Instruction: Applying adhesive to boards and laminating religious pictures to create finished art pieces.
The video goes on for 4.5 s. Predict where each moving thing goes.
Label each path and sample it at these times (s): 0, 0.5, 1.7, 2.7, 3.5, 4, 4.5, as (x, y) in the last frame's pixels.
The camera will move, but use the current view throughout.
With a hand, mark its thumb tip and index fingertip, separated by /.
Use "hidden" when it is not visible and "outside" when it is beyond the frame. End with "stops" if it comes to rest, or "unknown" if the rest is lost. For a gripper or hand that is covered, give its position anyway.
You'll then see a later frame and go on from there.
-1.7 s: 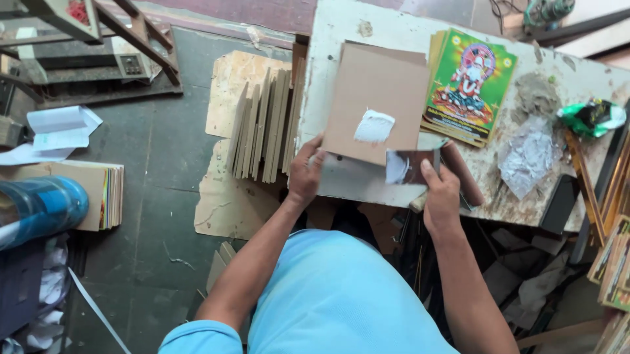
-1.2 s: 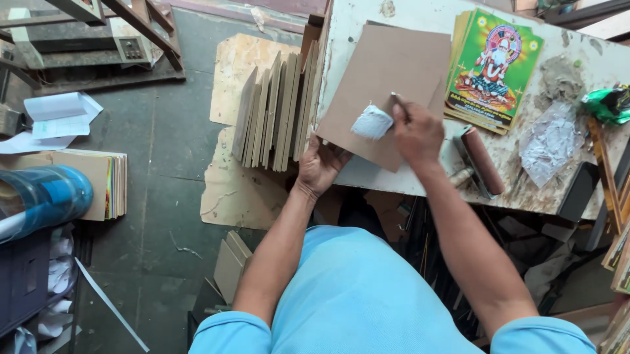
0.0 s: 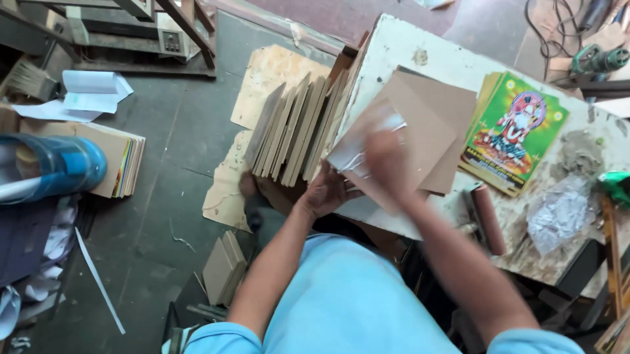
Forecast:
brown backing board: (392, 144) (398, 156) (386, 144) (384, 128) (384, 127) (381, 119) (381, 131)
metal glue scraper: (382, 123) (397, 122) (399, 156) (408, 164) (411, 138) (386, 177) (460, 102)
left hand: (322, 157)/(360, 161) (332, 164)/(366, 160) (337, 156)/(364, 148) (333, 158)/(362, 152) (335, 157)/(361, 150) (333, 153)/(359, 148) (332, 161)/(356, 154)
right hand: (371, 148)/(370, 139) (397, 134)/(393, 131) (408, 158)/(407, 154) (415, 176)/(408, 158) (415, 162)/(407, 143) (408, 191)/(388, 172) (477, 101)/(474, 95)

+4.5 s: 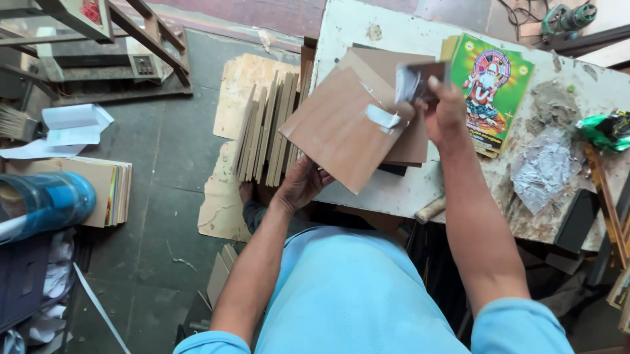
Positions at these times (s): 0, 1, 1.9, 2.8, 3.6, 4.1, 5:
brown backing board: (348, 122) (357, 129) (355, 126) (348, 139) (343, 130) (340, 125) (346, 126)
metal glue scraper: (421, 82) (371, 146) (293, 203) (349, 125) (358, 138) (330, 200) (367, 208)
left hand: (302, 158)/(327, 149) (298, 153)/(337, 148) (310, 164)/(335, 156) (287, 166)/(334, 151) (288, 163)/(332, 153) (288, 164)/(325, 152) (293, 162)/(329, 148)
right hand: (436, 78)/(433, 73) (381, 146)/(370, 142) (309, 197)/(278, 191) (367, 130)/(353, 118) (369, 152)/(355, 135) (348, 209)/(328, 202) (367, 224)/(353, 209)

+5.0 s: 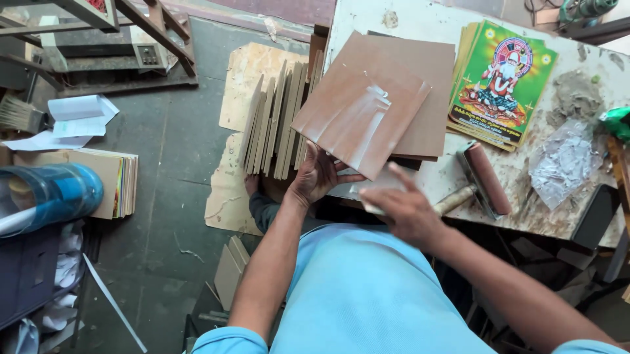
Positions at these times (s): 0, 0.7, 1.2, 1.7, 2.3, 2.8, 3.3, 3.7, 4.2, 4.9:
metal glue scraper: (382, 189) (394, 180) (431, 87) (335, 87) (351, 75) (382, 80) (385, 87) (395, 82) (371, 122) (405, 69)
left hand: (307, 141)/(343, 130) (318, 133)/(344, 124) (298, 145)/(333, 139) (305, 150)/(340, 138) (301, 147)/(338, 139) (302, 144)/(339, 135) (302, 143)/(341, 138) (305, 145)/(341, 139) (302, 144)/(337, 136) (301, 146)/(335, 137)
right hand: (381, 205)/(368, 190) (390, 190)/(390, 175) (429, 91)/(429, 77) (346, 96)/(343, 96) (359, 80)/(357, 77) (387, 85)/(385, 72) (397, 89)/(389, 80) (404, 92)/(395, 80) (386, 148)/(369, 126) (406, 73)/(402, 59)

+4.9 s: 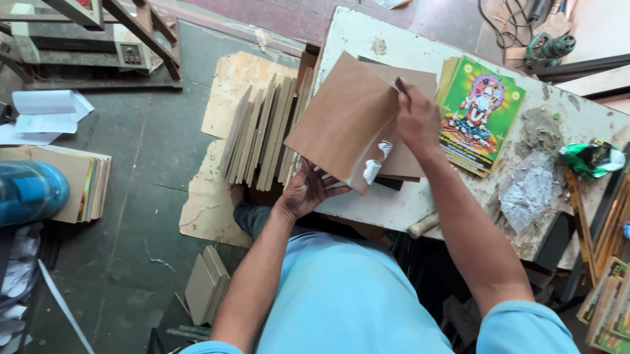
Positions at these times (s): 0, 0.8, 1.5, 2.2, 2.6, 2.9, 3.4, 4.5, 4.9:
brown backing board: (349, 120) (354, 116) (370, 117) (381, 117) stops
metal glue scraper: (402, 88) (360, 176) (518, 189) (495, 193) stops
green religious picture: (480, 111) (480, 111) (480, 111) (480, 111) (507, 108) (545, 112) (487, 88) (415, 94) (410, 80)
left hand: (300, 158)/(333, 151) (310, 161)/(335, 152) (336, 163)/(343, 152) (353, 173)/(350, 176) (361, 182)/(356, 189) (384, 154)/(381, 153) (383, 126)/(383, 116) (333, 131)/(326, 133) (336, 123)/(330, 125)
right hand: (403, 93)/(400, 79) (390, 188)/(369, 173) (534, 200)/(541, 191) (467, 149)/(494, 153) (487, 150)/(493, 155) (527, 157)/(523, 158) (476, 153)/(468, 155) (410, 157)/(417, 157) (410, 146)/(415, 147)

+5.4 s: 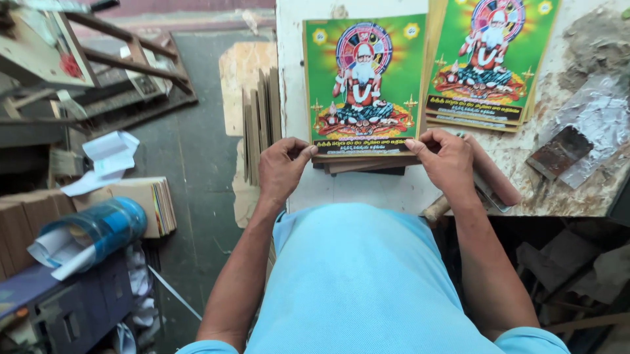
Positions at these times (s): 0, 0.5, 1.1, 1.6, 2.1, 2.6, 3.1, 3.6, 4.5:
green religious picture: (364, 87) (362, 89) (359, 94) (360, 93) (360, 93) (366, 103) (362, 115) (358, 111) (360, 117)
left hand: (313, 148)/(307, 148) (315, 151)/(307, 153) (314, 153)/(307, 154) (315, 152)/(307, 155) (314, 150)/(308, 154) (311, 152)/(306, 156) (309, 163)/(302, 166) (316, 163)/(298, 171) (314, 159)/(298, 163)
right hand: (408, 142)/(417, 146) (405, 143)/(416, 147) (406, 143)/(419, 146) (404, 145)/(416, 151) (402, 145)/(416, 149) (403, 155)/(415, 159) (404, 168)/(414, 168) (400, 164)/(409, 166) (406, 149)/(420, 149)

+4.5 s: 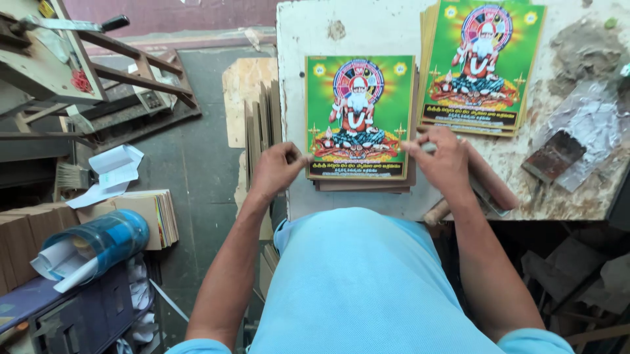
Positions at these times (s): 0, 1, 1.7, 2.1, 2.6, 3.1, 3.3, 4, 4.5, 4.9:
green religious picture: (358, 117) (366, 113) (372, 120) stops
hand roller with wooden handle: (485, 180) (485, 180) (485, 180) (478, 203) (418, 210) (384, 68) (392, 47) (379, 222) (343, 49) (342, 250)
left hand: (313, 159)/(297, 163) (322, 67)/(311, 72) (325, 117)/(311, 107) (323, 170)/(314, 161) (323, 171)/(316, 159) (325, 176)/(317, 163) (326, 177)/(318, 162) (322, 186)/(315, 171) (329, 180)/(321, 163) (324, 194)/(327, 178)
right hand: (404, 148)/(419, 147) (405, 74)/(428, 77) (460, 192)/(468, 191) (462, 207)/(461, 201) (458, 159)/(464, 159) (436, 55)/(441, 72) (438, 16)/(444, 28) (399, 163)/(403, 171) (400, 2)/(409, 11) (395, 181)/(400, 177)

